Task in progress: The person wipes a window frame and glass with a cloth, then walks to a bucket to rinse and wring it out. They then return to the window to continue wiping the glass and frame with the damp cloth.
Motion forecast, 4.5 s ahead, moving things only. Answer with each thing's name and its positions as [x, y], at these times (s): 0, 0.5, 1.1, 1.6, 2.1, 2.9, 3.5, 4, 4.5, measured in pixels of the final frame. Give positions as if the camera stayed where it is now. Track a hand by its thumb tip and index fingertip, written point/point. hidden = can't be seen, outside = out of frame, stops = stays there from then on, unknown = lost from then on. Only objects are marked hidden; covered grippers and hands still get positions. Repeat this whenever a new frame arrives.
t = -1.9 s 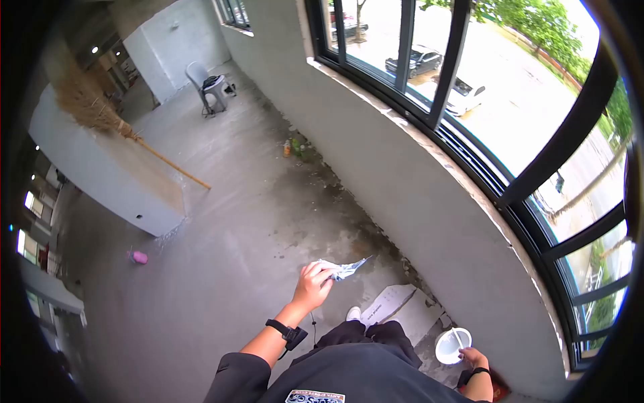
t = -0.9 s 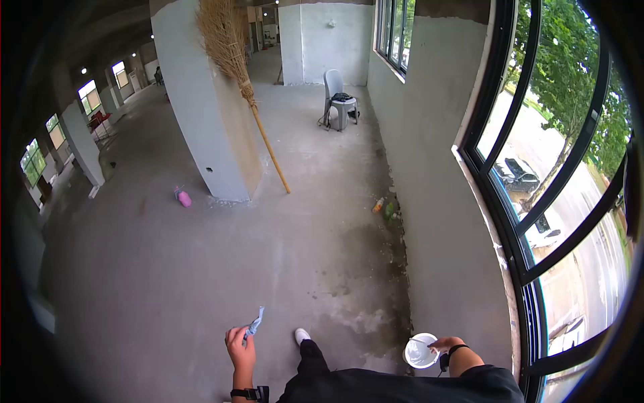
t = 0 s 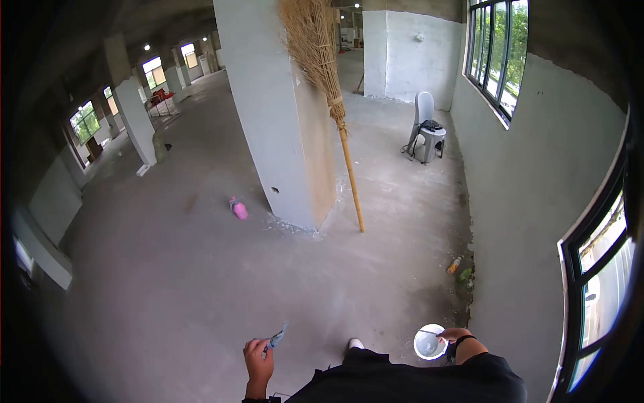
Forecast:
blue cloth: [275, 340] [293, 258] [355, 171] [404, 134] [404, 116] [378, 100] [359, 87] [360, 74] [377, 69]
small white bucket: [431, 342] [418, 276] [444, 255] [461, 243] [465, 201] [423, 136] [406, 124] [402, 109] [406, 106]
left hand: [269, 349]/[269, 342] [287, 265]/[288, 259] [348, 175]/[351, 170] [397, 136]/[399, 132] [400, 117]/[401, 115] [376, 101]/[376, 99] [356, 88]/[356, 87] [357, 75]/[358, 74] [375, 69]/[376, 68]
right hand: [435, 337]/[436, 342] [417, 272]/[421, 280] [448, 243]/[449, 252] [465, 233]/[464, 240] [465, 190]/[467, 198] [423, 128]/[426, 132] [408, 119]/[406, 121] [403, 102]/[404, 106] [407, 101]/[407, 104]

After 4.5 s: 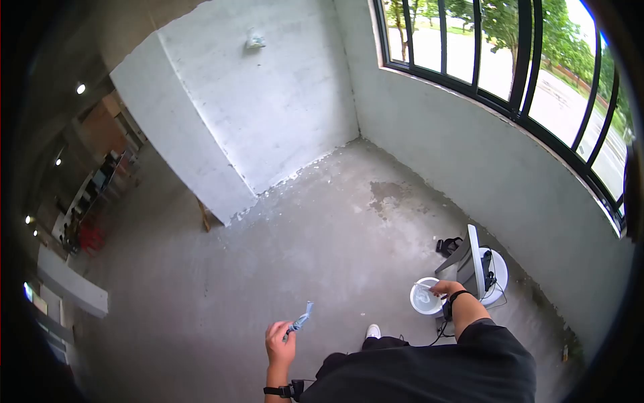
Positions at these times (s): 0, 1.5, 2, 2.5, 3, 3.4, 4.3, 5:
blue cloth: [300, 320] [337, 149] [354, 139] [365, 149] [368, 164] [382, 168] [413, 188] [411, 204]
small white bucket: [428, 296] [437, 205] [427, 180] [413, 182] [412, 196] stops
left hand: [292, 331]/[291, 323] [330, 150]/[332, 148] [348, 137]/[350, 137] [360, 146]/[362, 147] [363, 161]/[367, 161] [377, 165]/[381, 166] [396, 178]/[402, 177] [388, 183]/[392, 182]
right hand: [427, 290]/[430, 294] [434, 194]/[437, 204] [426, 169]/[430, 176] [411, 174]/[414, 180] [409, 190]/[412, 194] [404, 193]/[407, 195] [413, 190]/[416, 189] [410, 203]/[411, 206]

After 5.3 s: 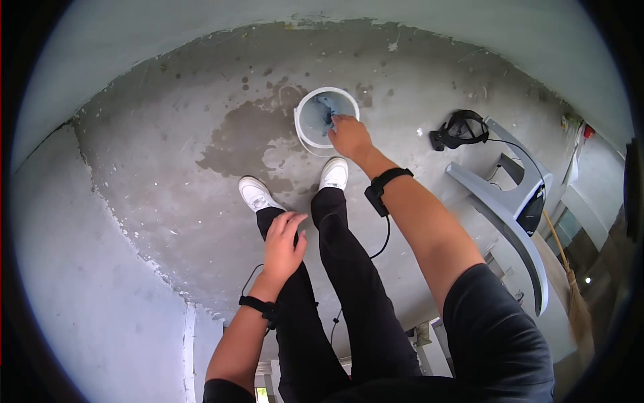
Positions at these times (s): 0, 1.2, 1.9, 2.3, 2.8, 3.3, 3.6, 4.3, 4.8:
blue cloth: [328, 111] [326, 124] [352, 153] [354, 160] [339, 171] [341, 175] [342, 170] [342, 180] [346, 180]
left hand: [302, 234]/[303, 216] [321, 199]/[315, 202] [344, 169]/[342, 163] [349, 175]/[344, 164] [328, 165]/[324, 158] [333, 180]/[316, 145] [332, 181]/[320, 150] [325, 159]/[326, 147] [327, 169]/[337, 165]
right hand: [331, 133]/[335, 122] [337, 158]/[339, 132] [361, 216]/[352, 192] [367, 178]/[366, 158] [357, 188]/[353, 172] [356, 197]/[363, 152] [351, 199]/[348, 147] [364, 196]/[357, 187] [362, 191]/[361, 174]

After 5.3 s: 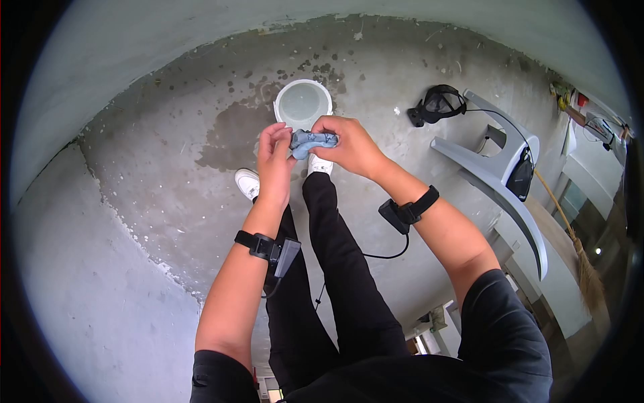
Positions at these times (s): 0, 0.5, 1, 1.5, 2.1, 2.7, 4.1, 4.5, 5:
left hand: [285, 134]/[288, 126] [296, 131]/[303, 128] [289, 115]/[308, 112] [299, 120]/[314, 118] [302, 115]/[315, 119] [299, 111]/[323, 124] [291, 114]/[318, 129] [293, 114]/[322, 133] [281, 135]/[300, 150]
right hand: [319, 153]/[315, 138] [304, 135]/[310, 132] [297, 120]/[313, 132] [306, 121]/[319, 133] [314, 134]/[326, 127] [306, 121]/[324, 134] [303, 132]/[321, 133] [304, 121]/[322, 140] [355, 154]/[344, 138]

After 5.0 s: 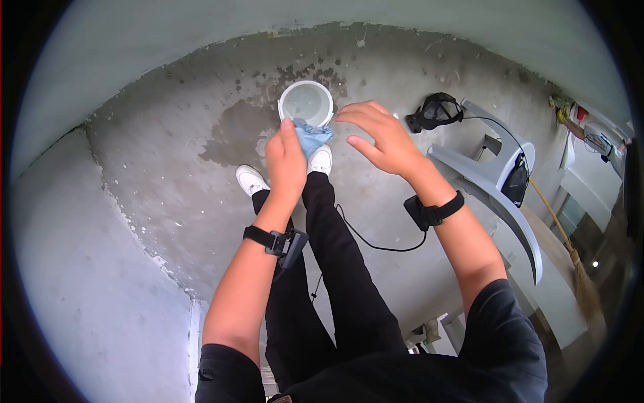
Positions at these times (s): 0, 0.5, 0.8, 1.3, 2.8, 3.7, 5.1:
blue cloth: [312, 136] [163, 248] hidden hidden hidden hidden hidden
left hand: [285, 119]/[301, 137] [123, 252]/[155, 234] unknown
right hand: [350, 139]/[341, 125] [487, 214]/[502, 173] [584, 280]/[616, 254] unknown

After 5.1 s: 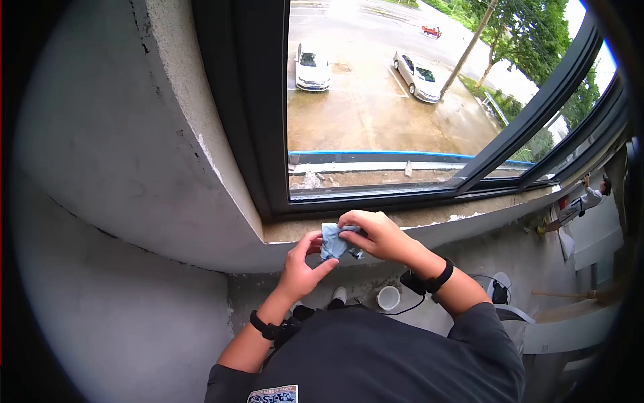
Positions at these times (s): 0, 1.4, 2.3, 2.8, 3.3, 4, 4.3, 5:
blue cloth: [339, 242] [316, 194] [319, 170] [312, 120] [309, 147] [312, 190] [317, 189] [371, 103]
left hand: [332, 258]/[325, 236] [309, 227]/[296, 216] [323, 193]/[302, 169] [332, 157]/[309, 127] [321, 175]/[302, 153] [309, 208]/[299, 198] [318, 206]/[304, 194] [391, 144]/[369, 106]
right hand: [343, 237]/[341, 224] [317, 223]/[310, 200] [320, 197]/[308, 170] [324, 154]/[317, 131] [321, 172]/[319, 154] [315, 212]/[311, 199] [322, 215]/[316, 198] [385, 127]/[382, 103]

